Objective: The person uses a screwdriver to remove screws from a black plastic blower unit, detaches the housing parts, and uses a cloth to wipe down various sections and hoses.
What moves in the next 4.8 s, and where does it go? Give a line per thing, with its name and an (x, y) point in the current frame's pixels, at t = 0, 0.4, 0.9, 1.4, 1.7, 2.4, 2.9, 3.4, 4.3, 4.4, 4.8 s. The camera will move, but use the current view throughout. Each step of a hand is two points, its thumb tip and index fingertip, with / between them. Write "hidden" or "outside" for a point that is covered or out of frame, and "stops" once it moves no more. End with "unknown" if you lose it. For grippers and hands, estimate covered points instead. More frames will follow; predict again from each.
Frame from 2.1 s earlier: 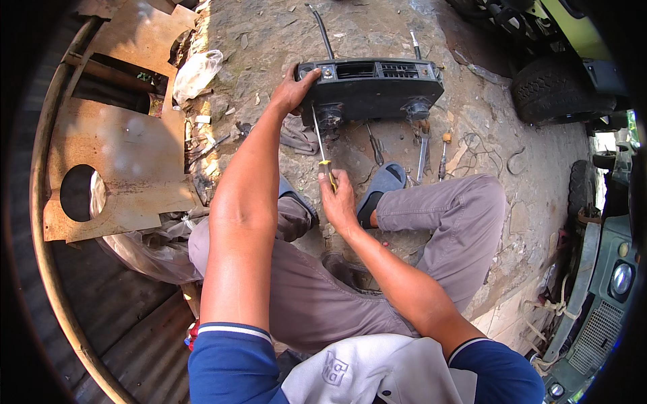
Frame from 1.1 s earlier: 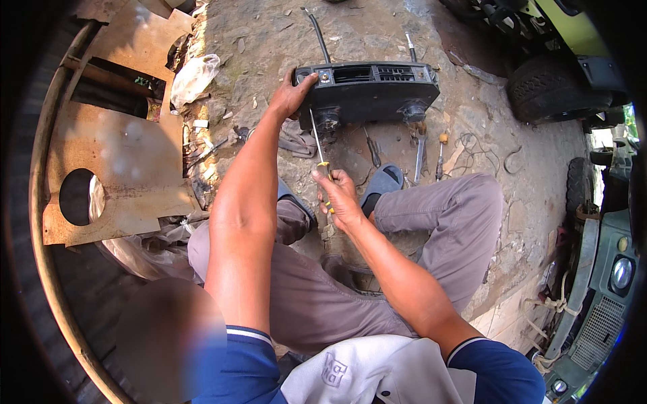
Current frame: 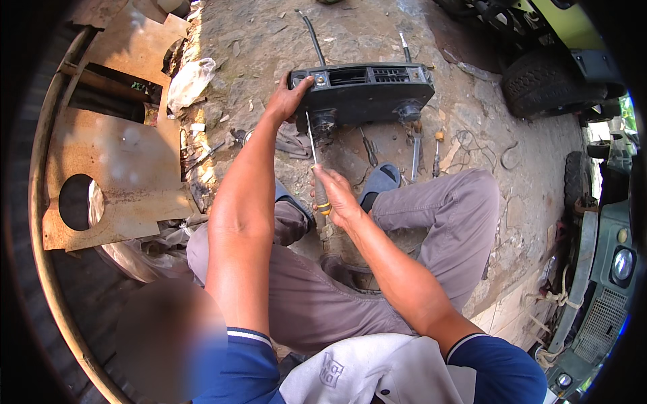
yellow and grey handled screwdriver: (316, 168) (320, 167) (318, 168) (315, 169) (314, 168) (315, 168) (313, 170) (313, 171) (345, 171) (352, 169) (375, 160)
left hand: (314, 79)/(286, 75) (314, 79)/(287, 74) (314, 80)/(286, 75) (311, 81)/(284, 76) (311, 79)/(286, 74) (309, 80)/(284, 75) (307, 81)/(282, 75) (308, 81)/(284, 75) (309, 79)/(284, 72) (305, 79)/(281, 71) (349, 90)/(333, 56)
right hand: (318, 167)/(315, 177) (318, 165)/(316, 177) (316, 165)/(315, 177) (316, 169)/(313, 180) (316, 166)/(311, 177) (316, 166)/(309, 177) (316, 165)/(306, 177) (315, 164)/(307, 176) (339, 176)/(341, 170) (346, 175)/(348, 168) (374, 165)/(376, 167)

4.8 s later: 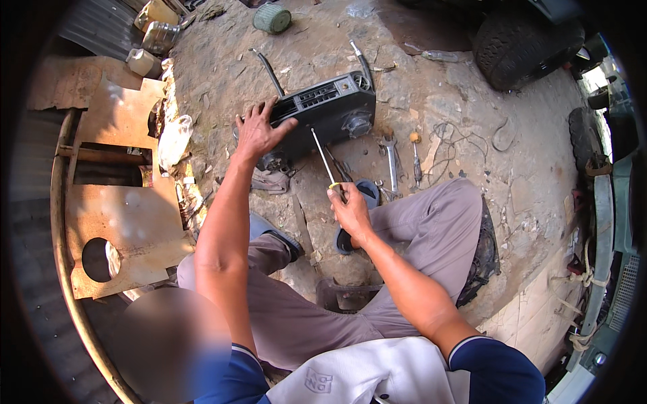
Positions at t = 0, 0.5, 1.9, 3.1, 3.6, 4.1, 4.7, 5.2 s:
yellow and grey handled screwdriver: (334, 186) (323, 186) (326, 184) (322, 183) (321, 181) (323, 179) (321, 181) (386, 157)
right hand: (331, 192)/(337, 192) (320, 192)/(326, 190) (322, 188)/(328, 188) (322, 181)/(320, 190) (324, 178)/(321, 187) (334, 175)/(319, 186) (327, 178)/(320, 190) (384, 168)/(391, 169)

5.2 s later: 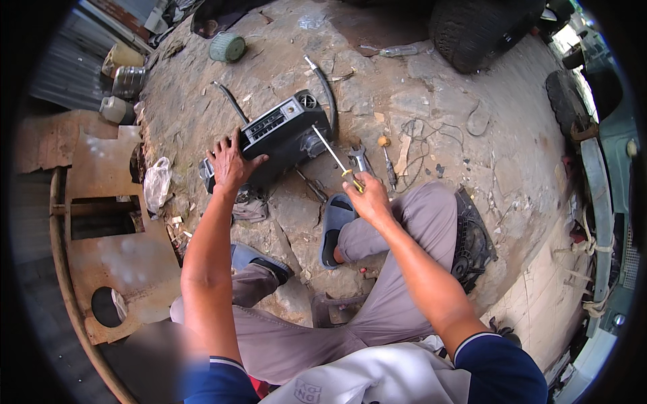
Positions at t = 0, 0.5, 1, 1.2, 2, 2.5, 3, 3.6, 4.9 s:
left hand: (264, 159)/(234, 131) (304, 130)/(276, 101) (303, 129)/(275, 101) (304, 129)/(277, 101) (304, 129)/(277, 101) (304, 128)/(277, 100) (306, 130)/(278, 101) stops
right hand: (345, 184)/(354, 183) (345, 181)/(352, 182) (342, 178)/(350, 179) (342, 178)/(350, 179) (343, 178)/(350, 179) (345, 179)/(353, 173) (342, 177)/(348, 182) (348, 171)/(354, 176) (347, 168)/(358, 176)

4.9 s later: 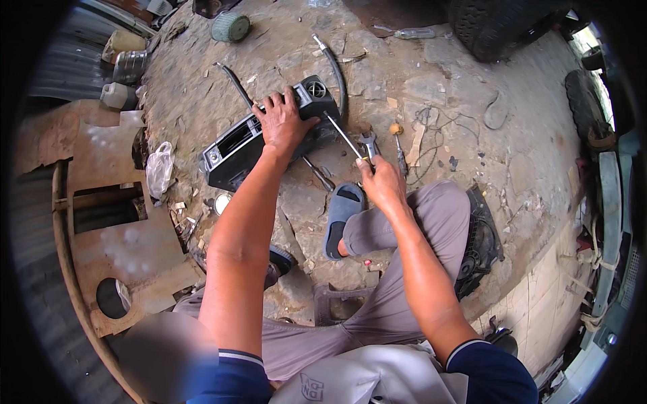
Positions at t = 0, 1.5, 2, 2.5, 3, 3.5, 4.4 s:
black plastic blower unit: (271, 132) (267, 134) (264, 141) stops
yellow and grey handled screwdriver: (362, 160) (359, 165) (278, 216) (262, 219) (263, 219) (272, 219) (268, 224)
left hand: (315, 121)/(285, 88) (231, 172)/(209, 138) (228, 177)/(211, 140) (231, 173)/(212, 138) (231, 175)/(212, 139) (227, 170)/(214, 141) (230, 177)/(213, 145)
right hand: (355, 161)/(367, 169) (356, 166)/(361, 175) (273, 222)/(284, 225) (256, 225)/(268, 230) (257, 225)/(270, 229) (265, 225)/(276, 228) (262, 229)/(270, 231)

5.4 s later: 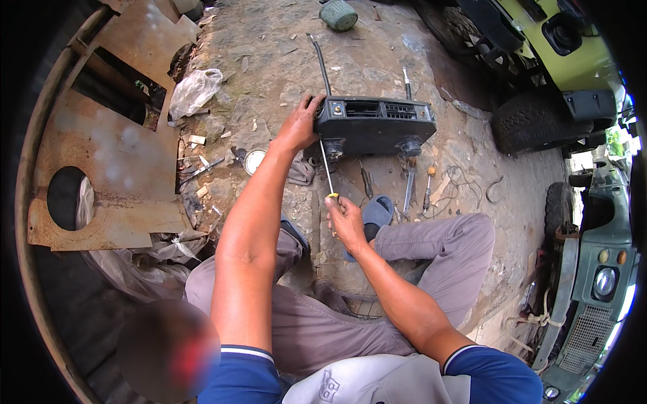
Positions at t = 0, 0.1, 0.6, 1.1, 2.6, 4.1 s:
right hand: (327, 200)/(327, 207) (327, 200)/(327, 207) (327, 199)/(329, 209) (327, 199)/(329, 210) (327, 198)/(325, 205) (333, 188)/(323, 199)

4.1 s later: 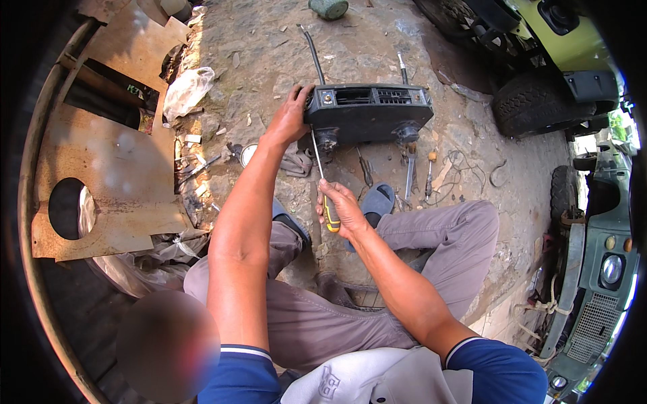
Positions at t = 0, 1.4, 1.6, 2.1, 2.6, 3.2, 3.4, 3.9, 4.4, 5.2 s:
black plastic blower unit: (368, 114) (368, 115) (368, 116) (367, 115) (368, 115) (367, 115) (369, 115) (361, 123) (362, 120) (373, 126)
yellow and grey handled screwdriver: (325, 186) (321, 185) (321, 184) (320, 185) (320, 184) (385, 184) (519, 147) (400, 248) (402, 237) hidden
left hand: (306, 126)/(310, 85) (307, 127)/(311, 86) (307, 127)/(311, 86) (306, 128)/(312, 87) (305, 127)/(311, 86) (304, 132)/(307, 87) (302, 132)/(307, 88) (295, 141)/(300, 93) (298, 140)/(301, 93) (305, 142)/(312, 101)
right hand: (328, 178)/(319, 191) (320, 171)/(318, 181) (318, 167)/(318, 178) (314, 166)/(316, 175) (317, 165)/(316, 174) (377, 165)/(378, 170) (514, 129)/(511, 135) (402, 236)/(402, 235) (403, 231)/(405, 230) (441, 198)/(439, 200)

